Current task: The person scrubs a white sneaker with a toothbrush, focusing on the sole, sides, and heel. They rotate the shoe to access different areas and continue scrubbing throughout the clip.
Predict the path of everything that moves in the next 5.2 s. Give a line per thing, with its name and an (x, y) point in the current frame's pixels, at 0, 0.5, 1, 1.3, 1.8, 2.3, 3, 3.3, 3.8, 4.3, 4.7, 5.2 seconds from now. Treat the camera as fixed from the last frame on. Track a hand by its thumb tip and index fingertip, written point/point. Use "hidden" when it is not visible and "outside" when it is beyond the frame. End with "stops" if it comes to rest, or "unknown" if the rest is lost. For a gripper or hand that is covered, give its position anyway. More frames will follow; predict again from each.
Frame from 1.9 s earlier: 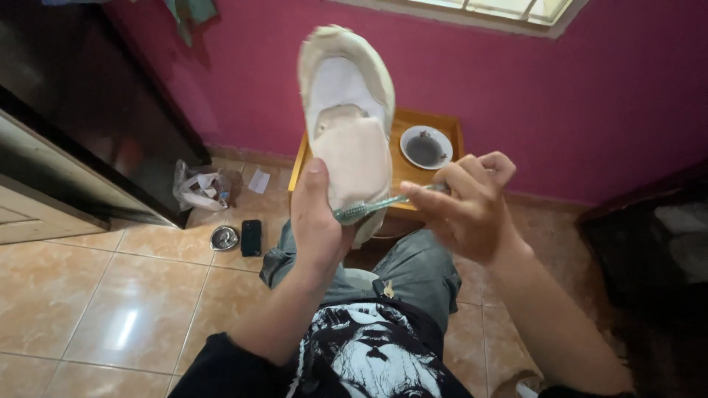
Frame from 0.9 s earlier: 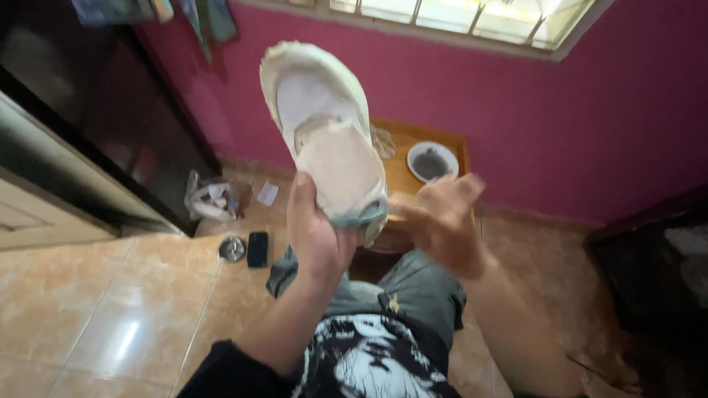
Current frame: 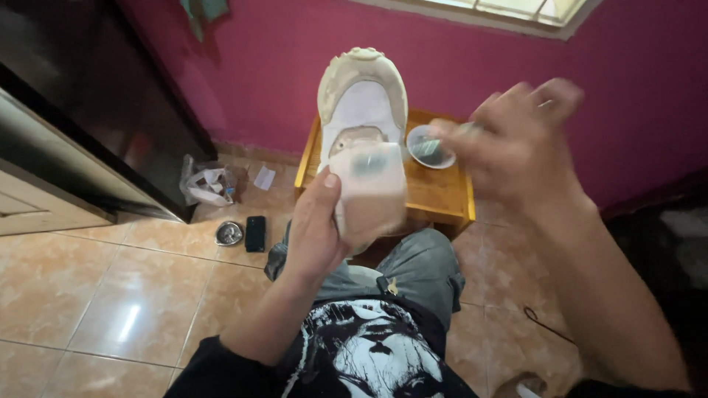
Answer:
white sneaker with pulled-out tongue: (362, 149) (359, 155) (357, 156) (354, 159) (354, 168) (355, 168) (353, 172) (341, 164) (326, 164) (337, 164) (335, 165) (354, 165)
teal toothbrush: (418, 148) (417, 155) (415, 158) (414, 177) (422, 142) (408, 162) (415, 194) (407, 206) (404, 201) (392, 177) (397, 194) (410, 194)
left hand: (332, 173)/(358, 162) (317, 175)/(341, 176) (310, 165)/(336, 175) (301, 176)/(321, 182) (320, 195)/(352, 188) (311, 189)/(344, 194) (287, 193)/(302, 198) (272, 180)/(288, 186) (256, 182)/(275, 178) (272, 184)/(288, 177) (276, 174)/(293, 175) (298, 174)/(316, 178)
right hand: (440, 127)/(434, 139) (447, 148)/(441, 152) (441, 153)/(435, 145) (434, 195)/(421, 185) (459, 143)/(445, 141) (447, 163)/(432, 159) (418, 207)/(401, 207) (442, 174)/(432, 178) (441, 162)/(429, 159) (395, 209)/(385, 210) (424, 179)/(410, 177) (439, 175)/(426, 184)

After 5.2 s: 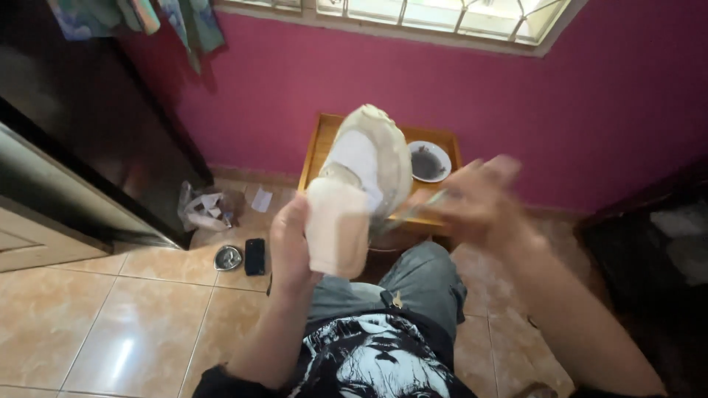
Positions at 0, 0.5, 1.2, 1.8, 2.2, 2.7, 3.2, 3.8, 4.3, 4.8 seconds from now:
white sneaker with pulled-out tongue: (356, 186) (346, 213) (342, 218) (377, 215) (377, 237) (425, 237) (420, 258) (385, 214) (381, 210) (375, 204)
teal toothbrush: (412, 211) (448, 173) (418, 190) (471, 223) (465, 225) (561, 260) (538, 238) (517, 207) (450, 205) (386, 239)
left hand: (303, 197)/(321, 200) (362, 245)/(359, 237) (376, 247)/(367, 235) (404, 266)/(388, 239) (393, 274)/(385, 255) (381, 281)/(358, 214) (373, 306)/(370, 246) (365, 270)/(344, 203) (371, 262)/(337, 205) (365, 250)/(326, 203)
right hand: (437, 192)/(426, 201) (461, 153)/(499, 190) (453, 195)/(440, 192) (439, 240)/(436, 242) (418, 253)/(436, 226) (516, 243)/(501, 234) (485, 245)/(478, 230) (517, 219)/(499, 205) (470, 211)/(465, 198) (410, 235)/(408, 244)

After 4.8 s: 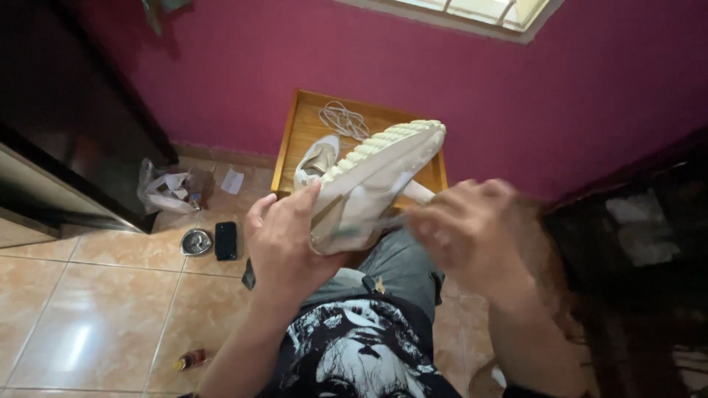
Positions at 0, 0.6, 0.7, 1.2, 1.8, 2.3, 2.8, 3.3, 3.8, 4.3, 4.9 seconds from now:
white sneaker with pulled-out tongue: (371, 186) (358, 183) (353, 180) (347, 180) (358, 188) (350, 177) (351, 170) (402, 185) (421, 183) (343, 167) (340, 174)
teal toothbrush: (383, 223) (384, 208) (422, 159) (410, 181) (406, 180) (388, 208) (382, 218) (458, 215) (471, 232) (382, 239) (357, 225)
left hand: (359, 235)/(318, 185) (349, 235)/(301, 176) (345, 232)/(298, 174) (338, 238)/(294, 175) (341, 235)/(313, 179) (342, 237)/(295, 174) (348, 232)/(292, 171) (392, 260)/(350, 191) (399, 262)/(325, 191) (340, 236)/(241, 195) (356, 250)/(271, 209)
right hand: (408, 219)/(406, 228) (454, 195)/(428, 192) (451, 160)/(455, 163) (455, 179)/(450, 182) (435, 186)/(437, 183) (428, 215)/(427, 205) (423, 232)/(431, 230) (402, 235)/(429, 207) (408, 237)/(445, 214) (399, 258)/(387, 237) (390, 225)/(394, 230)

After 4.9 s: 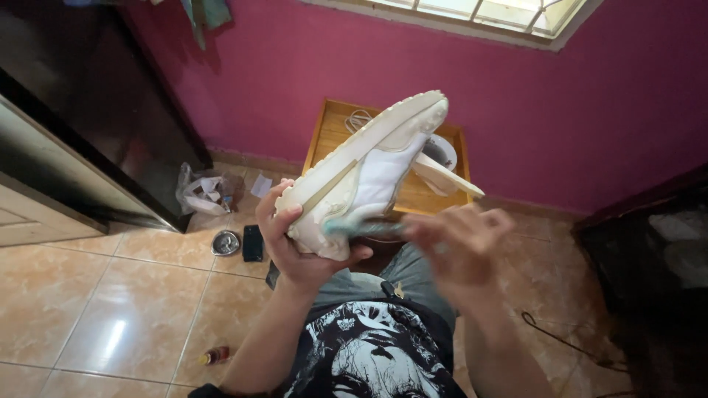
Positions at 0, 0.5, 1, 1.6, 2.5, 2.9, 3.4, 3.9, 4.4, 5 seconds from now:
white sneaker with pulled-out tongue: (361, 177) (362, 178) (367, 184) (368, 187) (365, 189) (363, 188) (357, 184) (365, 188) stops
teal toothbrush: (376, 228) (370, 236) (422, 193) (392, 214) (384, 215) (420, 181) (400, 213) (448, 168) (459, 145) (443, 145)
left hand: (374, 250)/(295, 208) (376, 243)/(307, 199) (388, 251)/(326, 209) (375, 234)/(311, 178) (379, 240)/(314, 191) (376, 240)/(310, 199) (372, 245)/(295, 219) (383, 259)/(309, 237) (384, 258)/(309, 242) (383, 266)/(307, 243)
right hand: (408, 229)/(412, 233) (388, 241)/(390, 235) (447, 207)/(449, 204) (416, 213)/(412, 219) (407, 212)/(413, 206) (434, 181)/(435, 179) (420, 210)/(423, 207) (473, 176)/(473, 184) (492, 149)/(496, 149) (459, 154)/(468, 148)

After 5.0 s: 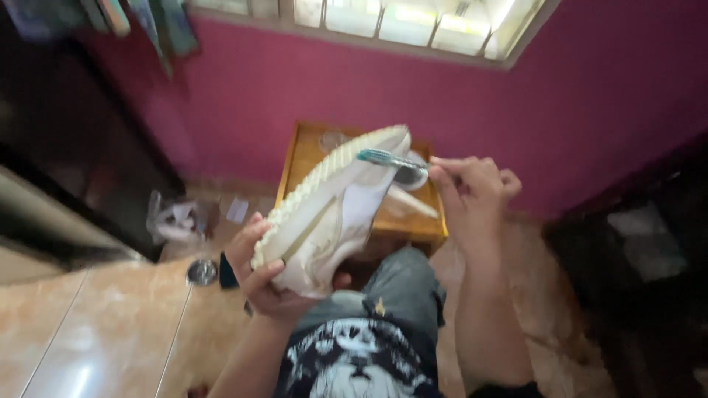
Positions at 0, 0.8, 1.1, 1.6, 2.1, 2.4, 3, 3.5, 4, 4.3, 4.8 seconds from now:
white sneaker with pulled-out tongue: (332, 210) (344, 217) (333, 209) (328, 209) (340, 217) (342, 215) (348, 218) (349, 214) (349, 218) (346, 215) (335, 210)
teal toothbrush: (406, 164) (386, 224) (405, 208) (362, 248) (334, 231) (343, 222) (365, 205) (371, 212) (354, 236) (439, 174) (454, 171)
left hand: (354, 284)/(278, 267) (358, 272)/(285, 252) (351, 266)/(273, 244) (345, 262)/(269, 238) (367, 270)/(269, 237) (366, 266)/(273, 241) (371, 261)/(288, 239) (363, 266)/(279, 236) (373, 264)/(283, 243) (364, 273)/(275, 250) (329, 283)/(234, 248)
right hand: (421, 171)/(430, 165) (392, 230)/(409, 222) (430, 214)/(437, 219) (403, 232)/(404, 234) (355, 216)/(367, 216) (364, 216)/(374, 218) (387, 206)/(397, 207) (389, 206)/(398, 202) (377, 229)/(386, 226) (454, 184)/(463, 192) (473, 181)/(471, 188)

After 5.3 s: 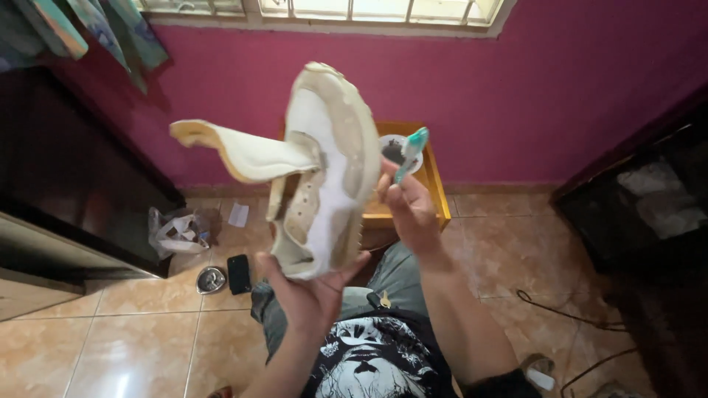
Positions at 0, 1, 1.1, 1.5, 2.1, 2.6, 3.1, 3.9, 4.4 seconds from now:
white sneaker with pulled-out tongue: (323, 177) (263, 163) (262, 166) (291, 162) (339, 222) (351, 206) stops
teal toothbrush: (405, 166) (350, 234) (347, 248) (404, 202) (459, 194) (420, 215) (382, 244) (375, 238) (377, 240)
left hand: (260, 256)/(297, 211) (232, 253)/(266, 210) (234, 248)/(263, 210) (251, 245)/(277, 212) (329, 250)/(298, 256) (335, 220)/(324, 235) (348, 251)/(336, 246) (363, 269)/(358, 273) (360, 266)/(355, 270)
right hand: (395, 188)/(379, 160) (362, 228)/(376, 217) (356, 241)/(375, 231) (405, 204)/(402, 212) (465, 202)/(437, 216) (424, 221)/(407, 232) (385, 252)/(375, 257) (363, 259)/(367, 262) (363, 258)/(369, 264)

